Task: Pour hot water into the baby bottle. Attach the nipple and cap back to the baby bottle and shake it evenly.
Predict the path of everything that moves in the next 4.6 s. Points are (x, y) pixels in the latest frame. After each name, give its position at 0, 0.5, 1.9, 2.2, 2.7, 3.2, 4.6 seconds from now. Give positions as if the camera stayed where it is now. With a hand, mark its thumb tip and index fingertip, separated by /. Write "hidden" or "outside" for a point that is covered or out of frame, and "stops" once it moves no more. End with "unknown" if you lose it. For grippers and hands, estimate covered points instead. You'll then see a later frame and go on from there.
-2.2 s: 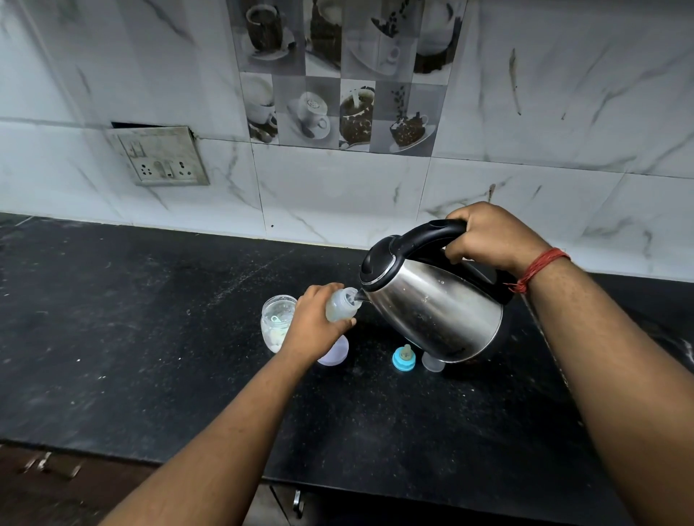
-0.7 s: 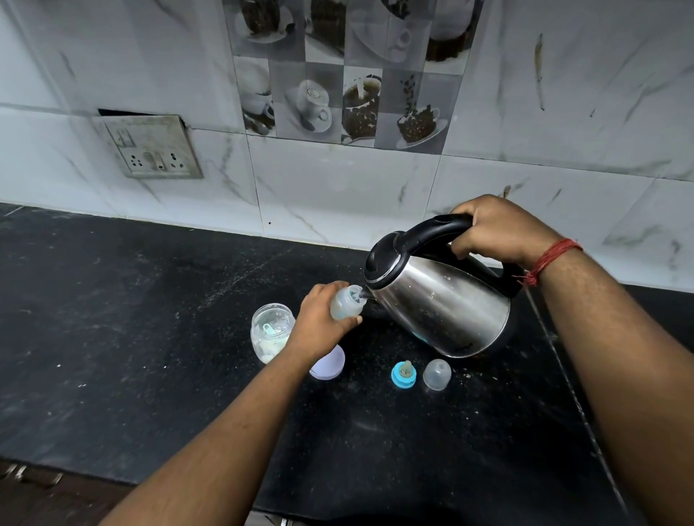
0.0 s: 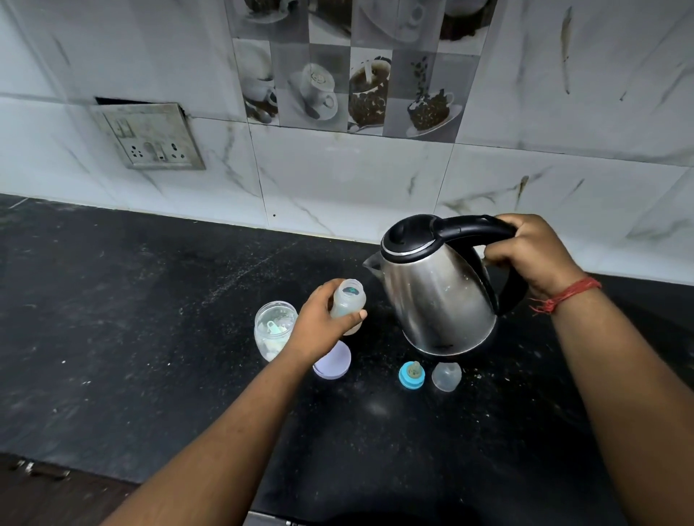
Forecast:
steel electric kettle: (436, 291) (415, 279) stops
clear baby bottle: (348, 305) (365, 338) (379, 359) (378, 360) (378, 359) (381, 357) (385, 331)
nipple with blue ring: (412, 374) (412, 374) (412, 374) (412, 374) (410, 374) (417, 331) (393, 303)
left hand: (366, 314)/(352, 286) (375, 353)/(372, 324) (385, 377)/(375, 333) (385, 382)/(371, 336) (386, 376)/(384, 345) (391, 373)/(389, 342) (397, 338)/(387, 300)
right hand: (487, 259)/(486, 247) (445, 270)/(445, 258) (461, 315)/(475, 293) (436, 353)/(445, 331) (406, 385)/(409, 348) (408, 343)/(418, 320) (383, 323)/(417, 314)

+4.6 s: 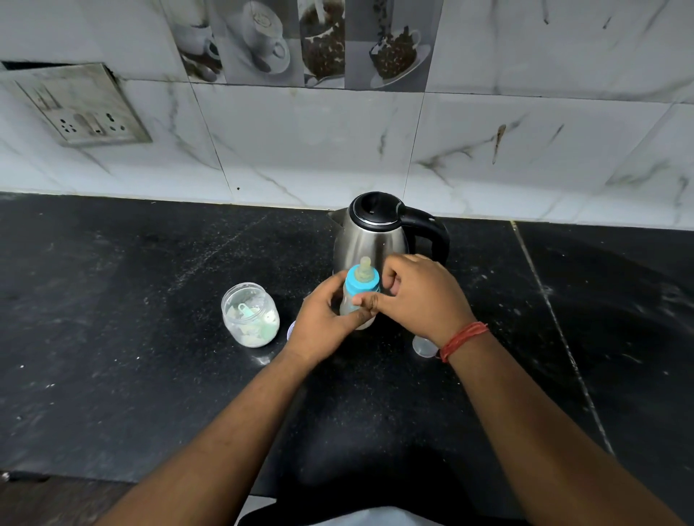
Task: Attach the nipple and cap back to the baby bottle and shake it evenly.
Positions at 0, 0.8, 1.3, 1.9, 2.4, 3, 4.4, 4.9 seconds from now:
nipple with blue ring: (363, 277) (372, 275) (370, 274) (371, 271) (372, 272) (371, 262) (359, 291) (359, 294)
clear bottle cap: (425, 346) (425, 346) (425, 346) (425, 346) (425, 346) hidden (397, 272) (366, 283)
left hand: (372, 312)/(359, 273) (383, 309)/(370, 269) (381, 308)/(369, 272) (374, 304)/(366, 262) (374, 312)/(371, 276) (376, 301)/(373, 266) (370, 320)/(358, 285) (375, 319)/(360, 283)
right hand: (353, 299)/(389, 286) (363, 292)/(376, 250) (357, 291)/(367, 262) (355, 286)/(365, 259) (361, 283)/(357, 263) (364, 273)/(362, 254) (389, 284)/(392, 252) (363, 301)/(355, 259)

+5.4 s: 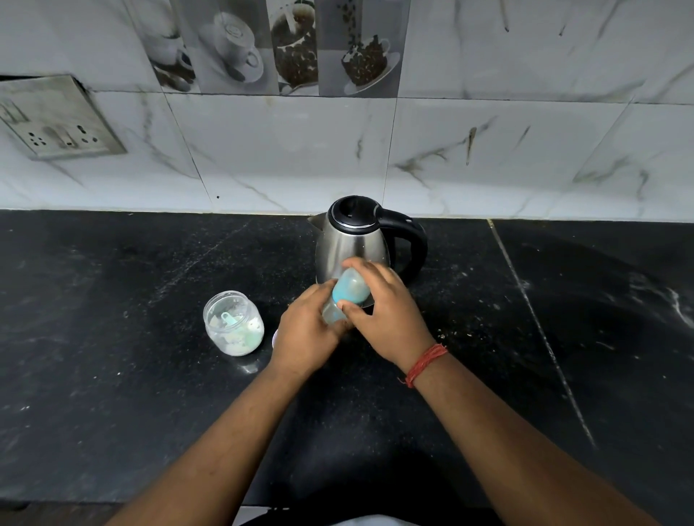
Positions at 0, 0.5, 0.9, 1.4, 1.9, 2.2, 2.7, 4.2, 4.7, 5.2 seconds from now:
clear baby bottle: (334, 311) (349, 307) (355, 307) (365, 307) (386, 283) (395, 273) (397, 285) (404, 244) (395, 256) (435, 209)
nipple with blue ring: (346, 292) (354, 271) (365, 269) (374, 269) (404, 242) (411, 226) (412, 238) (439, 204) (425, 218) (483, 193)
clear bottle cap: (352, 285) (356, 254) (370, 253) (377, 252) (412, 229) (420, 212) (422, 227) (459, 192) (442, 207) (509, 187)
left hand: (354, 317)/(341, 279) (367, 301)/(360, 276) (373, 296)/(368, 272) (376, 282)/(380, 269) (342, 247)/(322, 197) (333, 235)/(308, 181) (332, 240)/(306, 183) (343, 227)/(314, 174) (337, 220)/(307, 168) (333, 214)/(304, 161)
right hand: (343, 304)/(344, 264) (355, 292)/(368, 235) (357, 309)/(376, 222) (358, 299)/(378, 228) (373, 273)/(414, 203) (388, 261)/(422, 184) (397, 272)/(431, 198) (412, 220)/(455, 176) (403, 238)/(444, 191) (447, 197)/(500, 177)

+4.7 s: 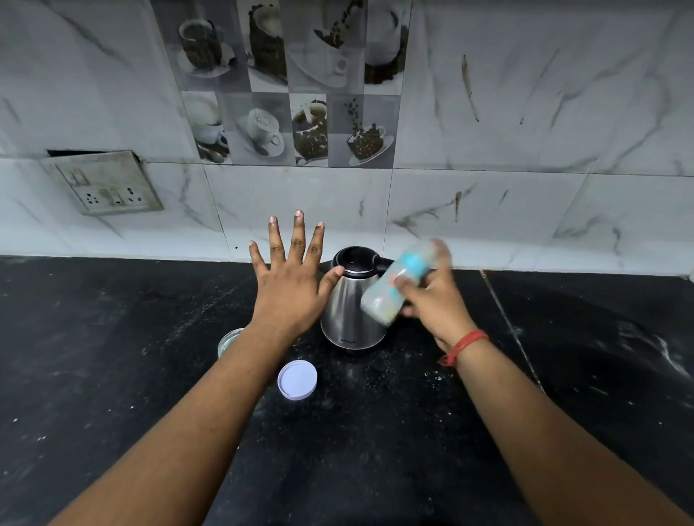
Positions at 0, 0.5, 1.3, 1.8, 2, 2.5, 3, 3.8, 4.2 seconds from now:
clear baby bottle: (389, 296) (422, 256) (390, 294) (419, 261) (407, 273) (383, 295) (417, 251) (380, 296) (406, 259)
nipple with blue ring: (414, 264) (461, 243) (407, 260) (459, 247) (440, 248) (397, 258) (457, 237) (391, 262) (441, 233)
clear bottle cap: (424, 253) (476, 238) (412, 248) (475, 241) (452, 238) (403, 245) (474, 232) (397, 247) (455, 222)
left hand: (339, 263)/(316, 222) (337, 258)/(314, 217) (334, 256)/(312, 215) (341, 255)/(320, 214) (341, 255)/(319, 214) (340, 250)/(319, 209) stops
right hand: (396, 280)/(430, 242) (431, 246)/(475, 230) (395, 273)/(422, 234) (425, 253)/(471, 231) (418, 256)/(459, 229) (385, 273)/(412, 226) (423, 242)/(473, 220) (378, 277)/(405, 227) (420, 242)/(470, 207)

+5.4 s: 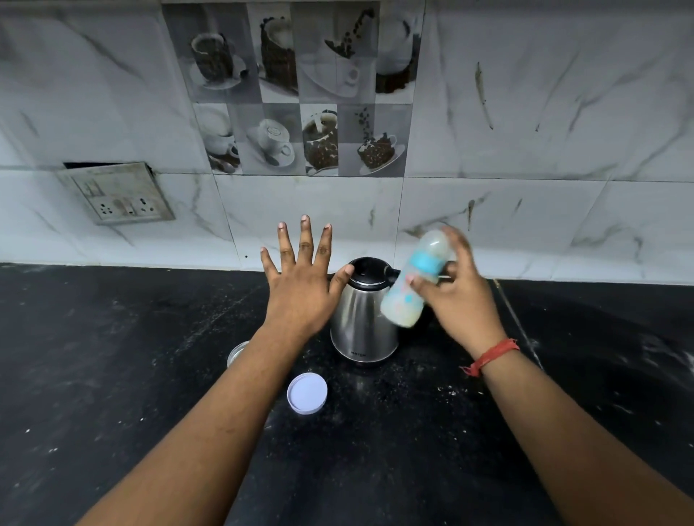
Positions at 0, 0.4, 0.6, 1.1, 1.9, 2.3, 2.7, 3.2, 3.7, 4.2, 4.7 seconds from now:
clear baby bottle: (408, 297) (418, 281) (402, 309) (400, 301) (437, 268) (396, 311) (407, 294) (397, 304) (427, 275) (422, 273) (407, 285)
nipple with blue ring: (427, 261) (456, 261) (420, 273) (423, 268) (478, 252) (418, 276) (434, 263) (418, 269) (467, 263) (460, 256) (435, 255)
clear bottle cap: (436, 245) (471, 251) (427, 258) (434, 255) (494, 246) (426, 263) (446, 252) (425, 256) (483, 258) (474, 250) (445, 244)
right hand: (408, 279)/(439, 227) (429, 270)/(475, 238) (404, 286)/(432, 242) (407, 279)/(441, 236) (448, 257)/(493, 236) (404, 285)/(435, 245) (420, 272)/(455, 240) (407, 279)/(438, 241) (439, 265)/(480, 244) (437, 259)/(475, 242) (420, 263)/(450, 233)

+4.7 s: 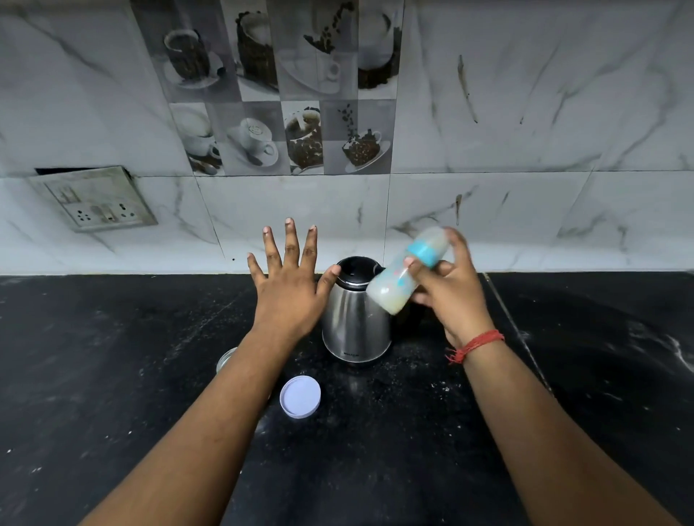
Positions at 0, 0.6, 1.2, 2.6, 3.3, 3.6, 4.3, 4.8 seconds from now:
clear baby bottle: (397, 284) (398, 289) (409, 283) (413, 285) (447, 254) (429, 267) (391, 302) (416, 274)
nipple with blue ring: (424, 253) (427, 259) (438, 255) (443, 253) (492, 247) (470, 257) (408, 266) (455, 259)
clear bottle cap: (434, 241) (438, 247) (450, 244) (453, 242) (508, 245) (487, 253) (416, 251) (471, 253)
right hand: (409, 261)/(438, 230) (410, 266)/(445, 235) (421, 261)/(452, 231) (430, 262)/(457, 233) (465, 244)/(502, 232) (444, 257)/(482, 240) (402, 274)/(430, 232) (429, 264)/(467, 240)

